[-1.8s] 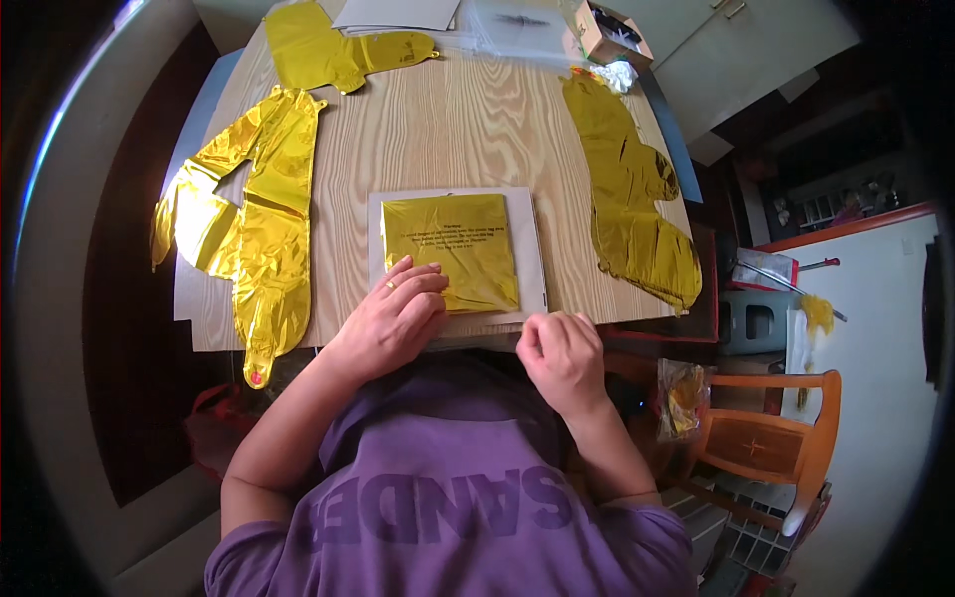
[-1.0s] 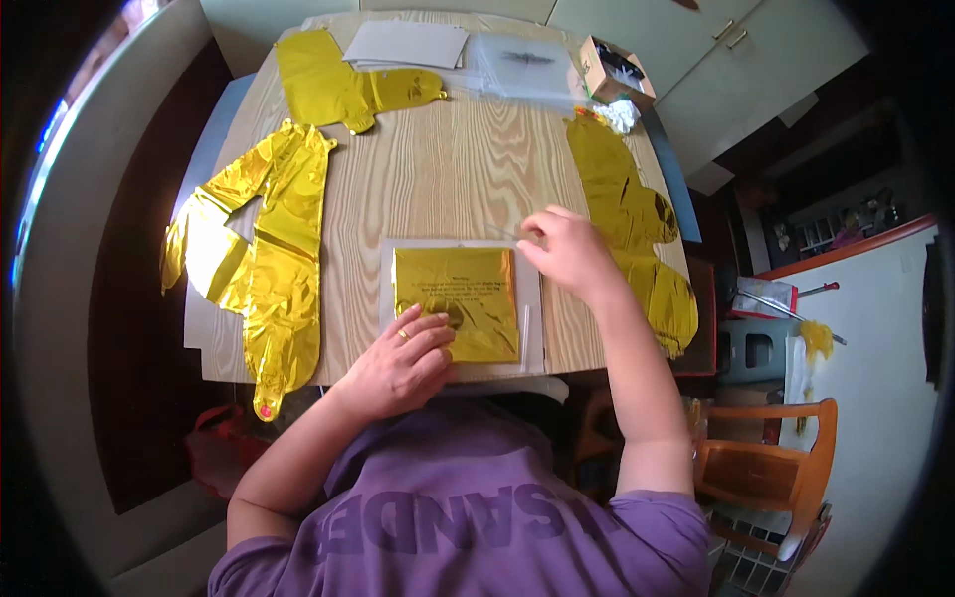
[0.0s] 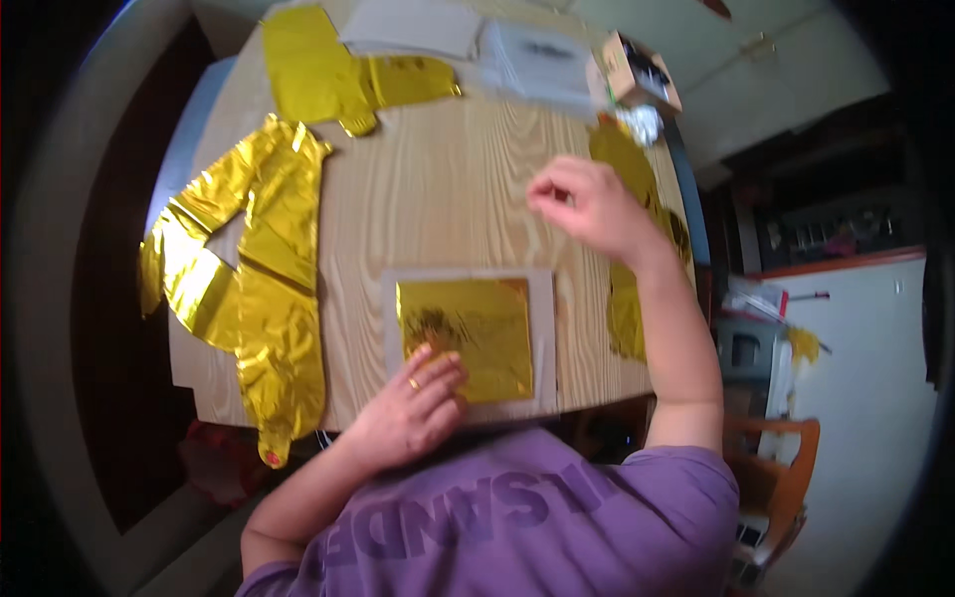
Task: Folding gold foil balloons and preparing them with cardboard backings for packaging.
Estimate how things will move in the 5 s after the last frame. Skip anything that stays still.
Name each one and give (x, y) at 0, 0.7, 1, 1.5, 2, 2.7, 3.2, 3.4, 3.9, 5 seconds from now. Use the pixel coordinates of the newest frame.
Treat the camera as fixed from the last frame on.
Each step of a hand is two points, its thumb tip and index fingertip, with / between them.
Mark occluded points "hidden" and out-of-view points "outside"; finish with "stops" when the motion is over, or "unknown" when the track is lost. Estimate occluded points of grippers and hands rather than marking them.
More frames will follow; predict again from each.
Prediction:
clear bag with folded gold balloon and cardboard backing: (467, 340) (469, 332) (467, 334) (464, 318) (467, 326) (472, 330) stops
thin adhesive liner strip: hidden hidden hidden hidden hidden (531, 426) (504, 418) (414, 434) hidden hidden
left hand: (451, 419)/(453, 406) (455, 406)/(456, 400) (454, 408)/(455, 398) (481, 411)/(498, 391) (482, 424)/(506, 399) (483, 431)/(508, 403) (483, 427)/(492, 417) (385, 452)/(385, 444) (264, 424)/(261, 432) (317, 469)/(303, 458)
right hand: (537, 204)/(539, 197) (539, 405)/(547, 388) (544, 403)/(551, 389) (554, 403)/(562, 396) (552, 410)/(563, 409) (539, 439)/(548, 438) (516, 437)/(526, 428) (516, 435)/(528, 425) (519, 438)/(530, 426) (559, 432)/(570, 406)

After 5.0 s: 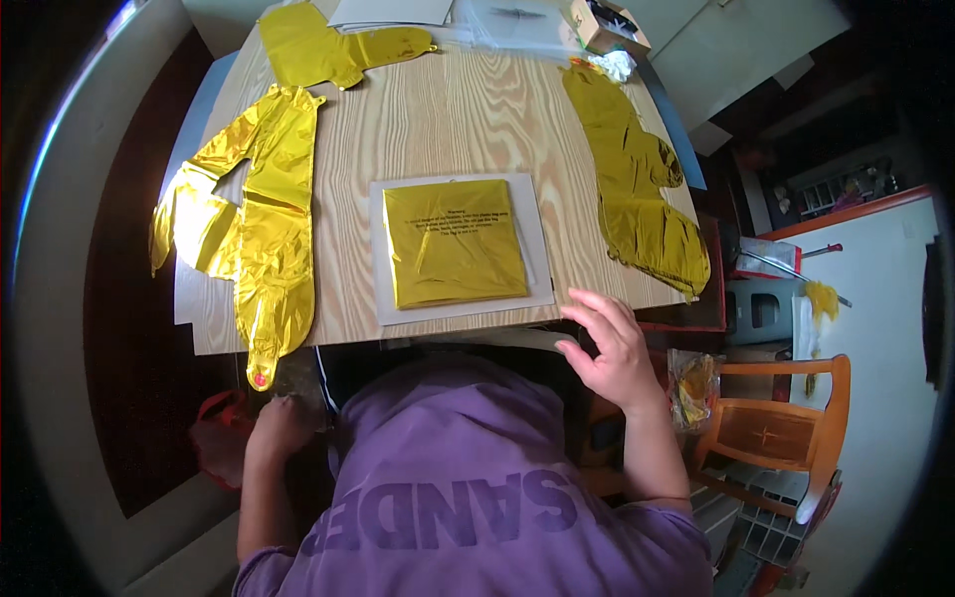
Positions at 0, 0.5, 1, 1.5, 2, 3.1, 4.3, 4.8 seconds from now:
clear bag with folded gold balloon and cardboard backing: (458, 246) (453, 254) (453, 256) (450, 262) (448, 255) (485, 184) (472, 251) (469, 251)
left hand: (321, 429)/(308, 420) (405, 343)/(408, 321) (392, 326)/(378, 333) (404, 354)/(389, 344) (396, 338)/(371, 329) (364, 191)/(356, 183) (463, 338)/(463, 282) (461, 331)/(462, 280)
right hand: (565, 345)/(571, 310) (536, 332)/(533, 301) (530, 303)/(549, 303) (536, 328)/(546, 322) (542, 319)/(547, 315) (614, 217)/(625, 192) (503, 354)/(498, 329) (507, 353)/(495, 335)

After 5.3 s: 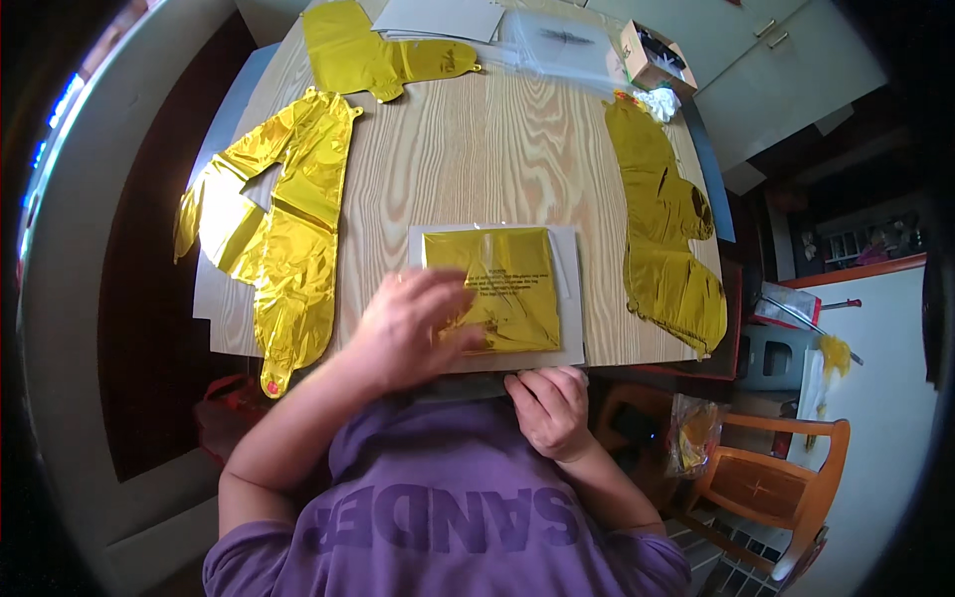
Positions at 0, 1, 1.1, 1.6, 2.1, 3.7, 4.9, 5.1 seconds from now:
clear bag with folded gold balloon and cardboard backing: (494, 293) (505, 315) (510, 321) (509, 327) (506, 330) (483, 303) (483, 289) (466, 315)
thin white plastic straw: (561, 266) (573, 289) (575, 288) (582, 289) hidden (538, 305) stops
left hand: (468, 337)/(472, 295) (496, 297)/(508, 244) (501, 287)/(507, 243) (505, 248)/(490, 251) (503, 251)/(492, 256) (439, 375)/(453, 320) (454, 373)/(485, 329) (420, 392)/(446, 360)
right hand: (518, 394)/(515, 376) (567, 406)/(595, 395) (583, 386)/(604, 372) (572, 391)/(566, 386) (570, 385)/(565, 380) (541, 394)/(542, 364) (546, 348)/(577, 337) (561, 371)/(592, 364)

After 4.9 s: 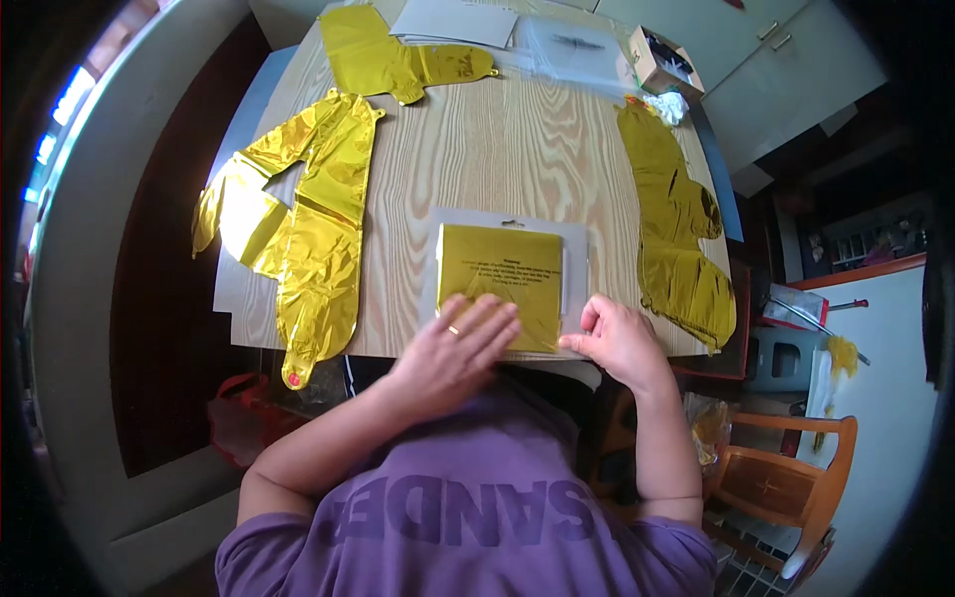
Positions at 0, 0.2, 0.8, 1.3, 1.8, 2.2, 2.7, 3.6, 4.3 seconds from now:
clear bag with folded gold balloon and cardboard backing: (504, 285) (488, 311) (570, 258) (600, 278) (748, 392) hidden hidden hidden hidden
left hand: (476, 367)/(507, 323) (442, 385)/(469, 354) (446, 349)/(455, 304) (493, 269)/(502, 250) (468, 355)/(480, 344) (470, 379)/(486, 375) (475, 372)/(488, 367) (315, 378)/(316, 353) (387, 357)/(383, 353)
right hand: (565, 343)/(594, 332) (579, 365)/(609, 358) (665, 268)/(653, 248) (644, 233)/(637, 242) (781, 383)/(774, 378) (717, 344)/(716, 346) (668, 329)/(665, 327) (757, 345)/(761, 337) (435, 275)/(434, 263)

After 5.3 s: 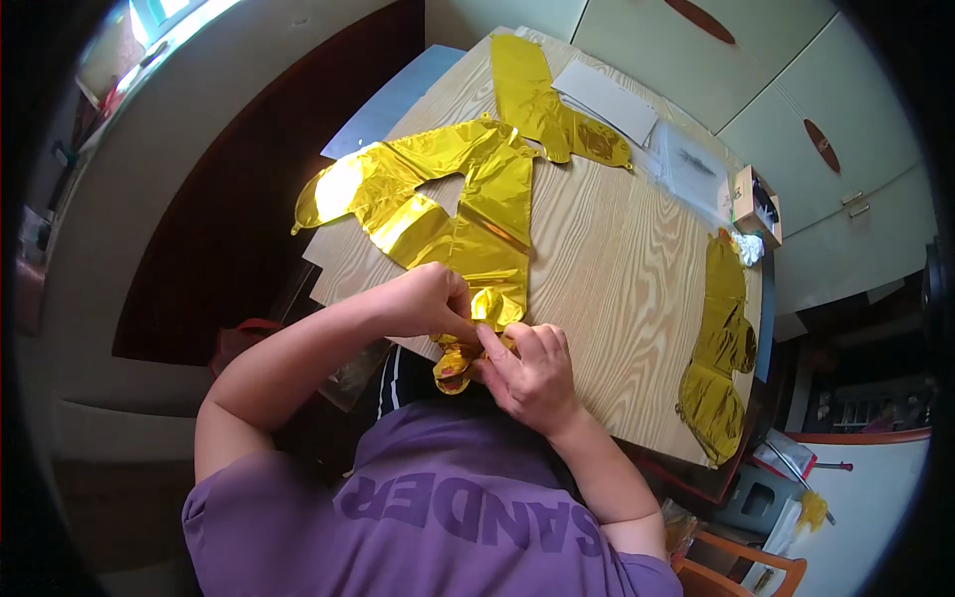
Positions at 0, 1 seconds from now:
gold foil letter A balloon: (460, 224) (461, 204)
left hand: (469, 335)/(458, 323) (472, 256)/(460, 244)
right hand: (484, 364)/(488, 338) (488, 292)/(489, 247)

